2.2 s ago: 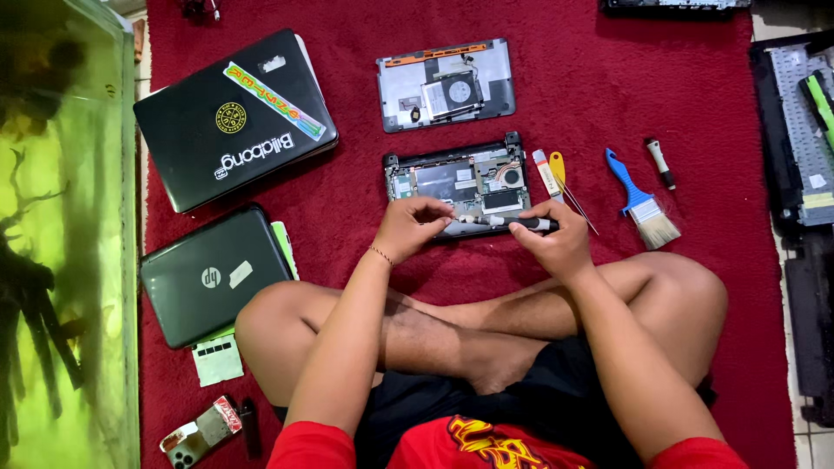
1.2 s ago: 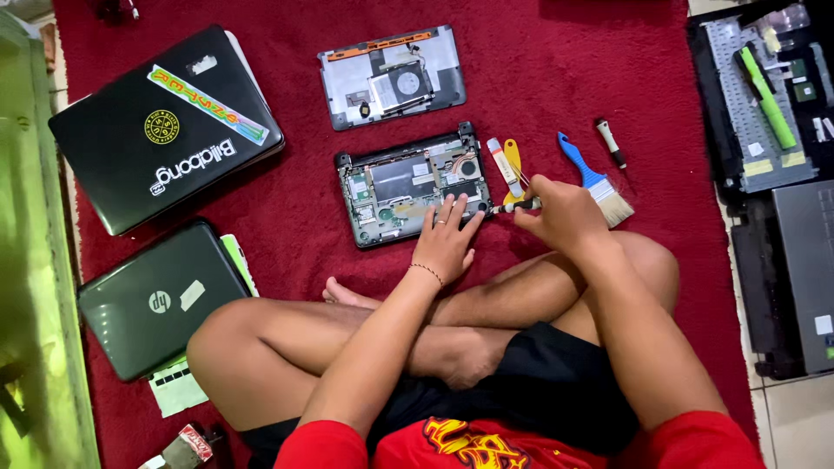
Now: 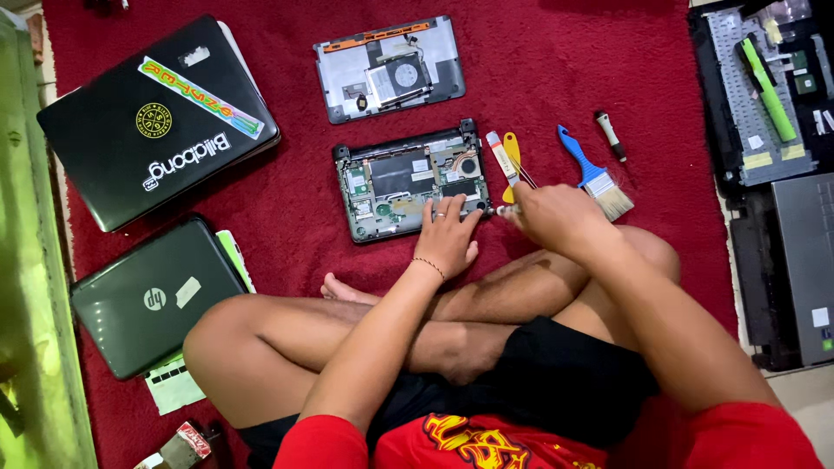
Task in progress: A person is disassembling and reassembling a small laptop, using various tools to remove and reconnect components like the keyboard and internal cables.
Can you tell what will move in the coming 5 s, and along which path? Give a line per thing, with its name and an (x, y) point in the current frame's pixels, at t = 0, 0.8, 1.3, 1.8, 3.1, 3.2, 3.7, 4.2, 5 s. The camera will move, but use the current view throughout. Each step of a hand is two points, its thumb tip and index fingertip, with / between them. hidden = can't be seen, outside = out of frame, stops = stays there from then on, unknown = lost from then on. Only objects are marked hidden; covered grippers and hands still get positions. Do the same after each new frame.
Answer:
black and silver screwdriver: (511, 211) (495, 198) (502, 204) (509, 204) (500, 200) stops
left hand: (473, 246)/(478, 212) (490, 204)/(491, 152) (489, 227)/(493, 181) (468, 223)/(475, 200) (469, 217)/(478, 198) (469, 216)/(477, 198) (470, 220)/(478, 199) stops
right hand: (515, 213)/(528, 203) (492, 204)/(507, 185) (504, 199)/(521, 197) (501, 207)/(527, 196) (497, 197)/(518, 188) (491, 205)/(511, 187) (499, 199)/(513, 180) stops

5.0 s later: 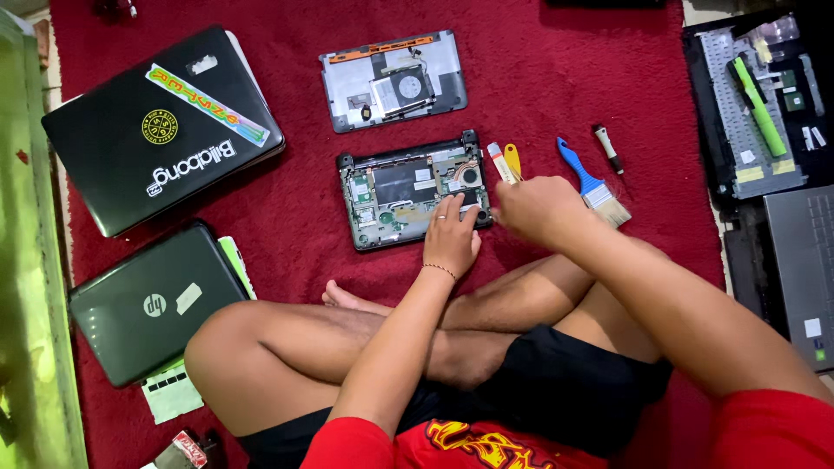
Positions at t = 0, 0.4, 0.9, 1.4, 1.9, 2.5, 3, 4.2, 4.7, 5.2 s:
left hand: (473, 235)/(476, 209) (473, 235)/(475, 208) (474, 237)/(475, 208) (474, 238)/(476, 208) (475, 239)/(476, 208) (474, 238)/(486, 209) (474, 241)/(486, 210) (362, 225)/(350, 210) (362, 235)/(346, 206) (361, 218)/(351, 193)
right hand: (502, 210)/(513, 198) (498, 205)/(522, 196) (499, 210)/(519, 202) (496, 211)/(516, 200) (509, 213)/(513, 201) (506, 223)/(503, 211) (503, 223)/(507, 212) (483, 205)/(495, 185) (482, 205)/(495, 190) (376, 123)/(370, 104)

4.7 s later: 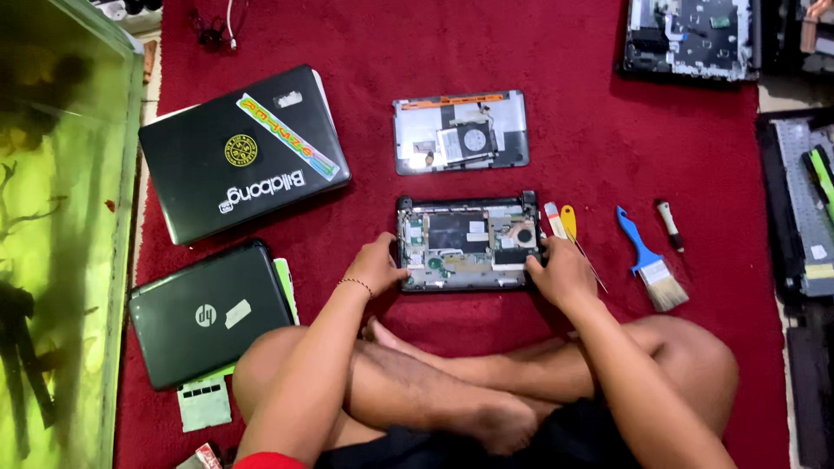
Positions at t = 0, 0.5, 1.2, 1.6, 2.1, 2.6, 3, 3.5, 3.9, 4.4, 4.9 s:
small black coin-cell battery: (429, 160) (427, 158) (432, 264) (432, 270) (434, 268) (435, 268) (438, 266) hidden hidden hidden hidden
left hand: (407, 273)/(395, 242) (410, 259)/(403, 232) (420, 262)/(422, 256) (422, 273)/(425, 274) (425, 275)/(427, 274) (427, 275)/(427, 274) (440, 271)/(432, 276) (438, 274)/(432, 279) (440, 276)/(433, 276) stops
right hand: (530, 261)/(544, 247) (436, 167)/(432, 149) (445, 267)/(444, 262) (443, 278)/(439, 274) (446, 278)/(442, 268) (450, 279)/(444, 265) (466, 293)/(465, 274) (456, 277)/(458, 270) (451, 277)/(452, 273) (461, 277)/(456, 268) (454, 279)/(452, 262)

